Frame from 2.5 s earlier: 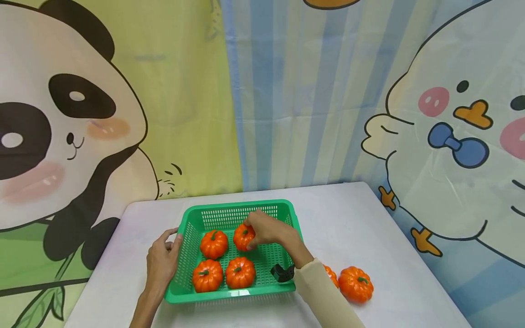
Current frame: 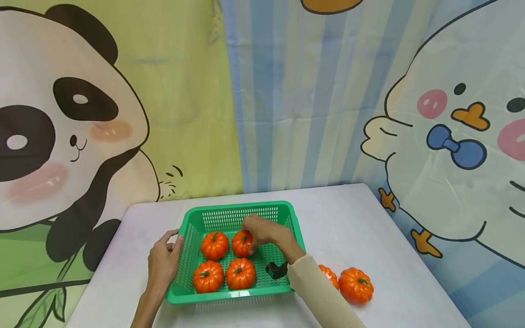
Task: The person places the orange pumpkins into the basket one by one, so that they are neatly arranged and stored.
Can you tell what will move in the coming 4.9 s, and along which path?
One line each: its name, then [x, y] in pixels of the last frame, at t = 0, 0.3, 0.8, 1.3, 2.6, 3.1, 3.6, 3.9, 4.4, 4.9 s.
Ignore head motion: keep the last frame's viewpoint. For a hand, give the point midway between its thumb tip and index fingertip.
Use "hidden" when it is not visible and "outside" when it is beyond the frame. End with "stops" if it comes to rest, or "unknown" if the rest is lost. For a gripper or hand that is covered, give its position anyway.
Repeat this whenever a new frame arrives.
right hand: [247, 248] [245, 245] [252, 236] [272, 232] [314, 263] [318, 281] [321, 286] [322, 287] [321, 285] [320, 279]

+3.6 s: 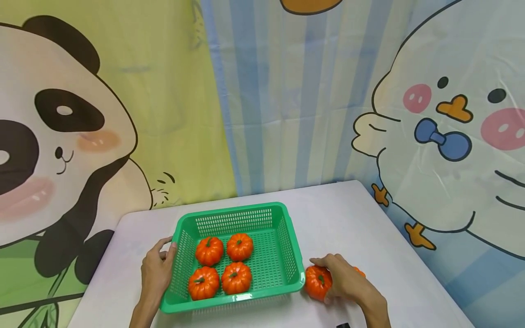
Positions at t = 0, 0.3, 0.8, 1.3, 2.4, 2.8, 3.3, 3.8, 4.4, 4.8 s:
small orange pumpkin: [318, 282] [319, 283] [318, 281] [319, 276] [321, 263] [322, 261] [321, 257] [319, 256] [310, 251] [304, 251]
right hand: [317, 285] [318, 286] [317, 284] [316, 278] [320, 267] [321, 264] [319, 261] [316, 260] [309, 256] [303, 255]

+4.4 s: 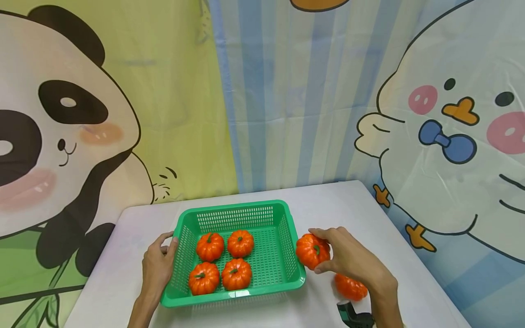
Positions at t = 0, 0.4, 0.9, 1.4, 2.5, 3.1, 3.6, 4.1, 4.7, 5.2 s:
small orange pumpkin: [313, 251] [307, 250] [301, 249] [292, 251] [281, 257] [278, 260] [275, 261] [273, 263] [272, 265] [270, 268]
right hand: [310, 255] [304, 254] [298, 254] [289, 255] [277, 260] [274, 263] [272, 265] [270, 267] [268, 273] [268, 278]

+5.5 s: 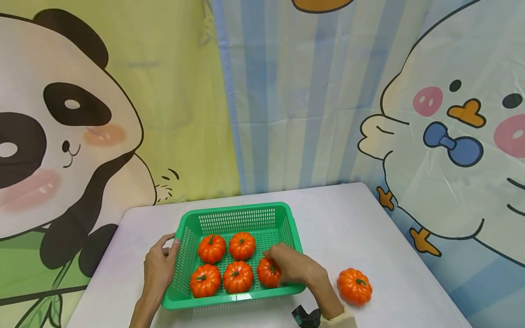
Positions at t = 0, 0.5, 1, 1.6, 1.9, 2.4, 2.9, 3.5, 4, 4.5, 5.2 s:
right hand: [269, 281] [269, 281] [272, 279] [273, 277] [273, 279] [271, 266] [285, 258] [321, 263] [341, 273] [350, 284] [355, 290]

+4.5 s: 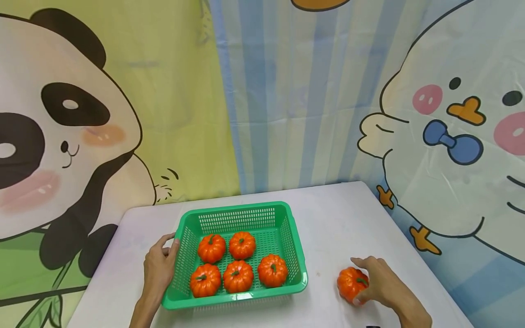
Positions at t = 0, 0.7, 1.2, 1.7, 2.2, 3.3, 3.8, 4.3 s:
small orange pumpkin: [354, 285] [353, 284] [354, 284] [349, 278] [343, 269] [331, 258] [325, 253] [321, 249]
right hand: [350, 283] [355, 289] [355, 287] [349, 282] [342, 272] [331, 262] [326, 258] [322, 254]

